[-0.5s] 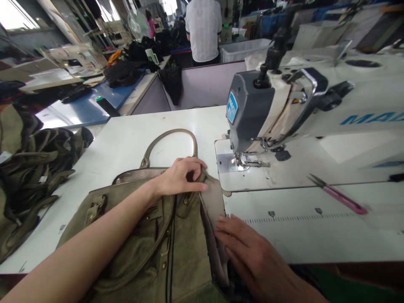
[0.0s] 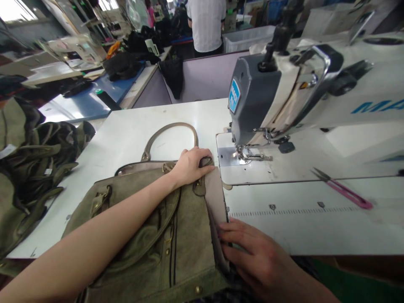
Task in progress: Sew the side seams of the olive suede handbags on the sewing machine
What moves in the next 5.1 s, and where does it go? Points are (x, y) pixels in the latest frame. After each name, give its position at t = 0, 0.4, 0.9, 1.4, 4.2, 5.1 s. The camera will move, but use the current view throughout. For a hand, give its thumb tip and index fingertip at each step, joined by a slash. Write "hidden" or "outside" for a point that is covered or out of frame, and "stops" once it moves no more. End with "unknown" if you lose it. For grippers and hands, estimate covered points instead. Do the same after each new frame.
olive suede handbag with front flap: (148, 226) (147, 225) (148, 225) (151, 225) (152, 213) (179, 191)
left hand: (213, 167)/(211, 162) (214, 169)/(208, 161) (214, 168)/(207, 163) (211, 166)/(207, 162) outside unknown
right hand: (237, 256)/(216, 252) (232, 252)/(215, 248) (240, 260)/(217, 245) (231, 248)/(218, 246) (260, 238)/(241, 234) (253, 240)/(235, 234)

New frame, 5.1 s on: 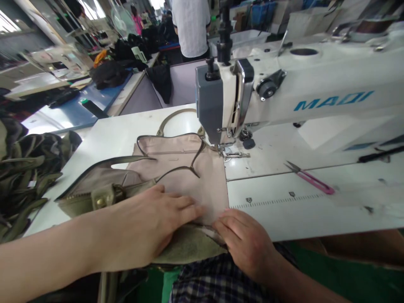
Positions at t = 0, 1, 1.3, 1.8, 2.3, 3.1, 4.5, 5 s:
olive suede handbag with front flap: (158, 192) (168, 192) (170, 180) (166, 158) (158, 189) (167, 190) (162, 193) (159, 196)
right hand: (225, 232)/(212, 228) (240, 236)/(226, 231) (238, 217)/(224, 216) (226, 185)/(220, 194) (229, 185)/(215, 187) (234, 186)/(217, 185) (235, 234)/(225, 238) (238, 235)/(227, 236)

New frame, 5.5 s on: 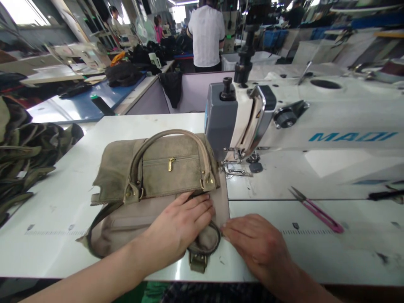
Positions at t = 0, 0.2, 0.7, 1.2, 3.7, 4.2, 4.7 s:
olive suede handbag with front flap: (161, 192) (164, 182) (168, 168) (171, 151) hidden hidden hidden
olive suede handbag with vertical seams: hidden hidden hidden hidden outside hidden (119, 221)
left hand: (204, 228)/(216, 213) (203, 218)/(222, 208) (206, 199)/(218, 195) (207, 174)/(216, 172) outside unknown
right hand: (234, 233)/(221, 233) (236, 225)/(220, 219) (231, 205)/(216, 197) (230, 198)/(220, 181) unknown

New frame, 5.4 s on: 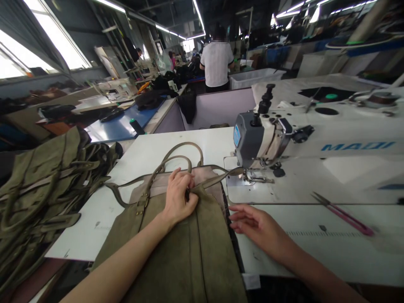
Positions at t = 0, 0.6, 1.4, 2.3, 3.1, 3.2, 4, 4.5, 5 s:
olive suede handbag with vertical seams: (170, 240) (169, 249) (163, 254) (164, 228) (166, 227) (166, 226) (164, 233) (189, 193) (196, 218)
left hand: (191, 195)/(191, 191) (178, 193)/(193, 175) (166, 192)/(184, 176) (215, 188)/(220, 181) (215, 187)/(212, 177) (214, 184)/(208, 169) (216, 181)/(209, 179) (235, 165)/(232, 163) (238, 173)/(236, 170)
right hand: (234, 225)/(227, 211) (222, 228)/(213, 209) (214, 237)/(205, 227) (228, 241)/(212, 235) (227, 242)/(216, 240) (227, 243)/(215, 240) (221, 254)/(212, 249) (250, 223)/(237, 226) (260, 236)/(243, 231)

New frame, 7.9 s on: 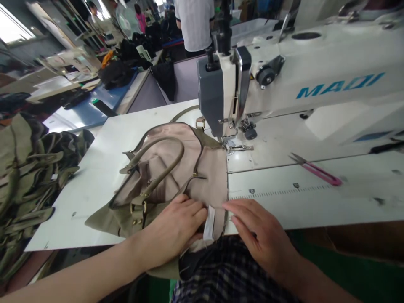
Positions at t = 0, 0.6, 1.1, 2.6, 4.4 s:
olive suede handbag with vertical seams: (164, 189) (163, 190) (166, 187) (177, 150) (158, 169)
left hand: (204, 231)/(202, 228) (195, 227)/(203, 227) (191, 212)/(213, 188) (198, 162)/(217, 158) (196, 204)/(204, 202)
right hand: (238, 215)/(222, 206) (230, 225)/(219, 220) (223, 226)/(216, 228) (226, 167)/(220, 169) (207, 213)/(217, 214)

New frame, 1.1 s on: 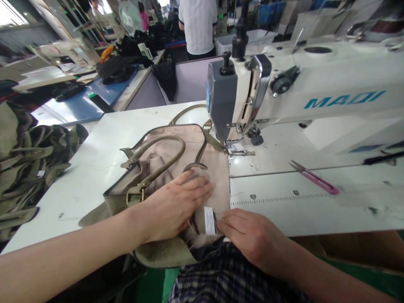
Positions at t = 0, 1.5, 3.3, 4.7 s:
olive suede handbag with vertical seams: (167, 189) (180, 151) (160, 169) (169, 185)
left hand: (192, 217)/(216, 192) (201, 165)/(219, 162) (198, 208)/(206, 206) (199, 176)/(222, 160)
right hand: (226, 233)/(218, 234) (230, 171)/(223, 173) (208, 218)/(218, 219) (231, 205)/(224, 210)

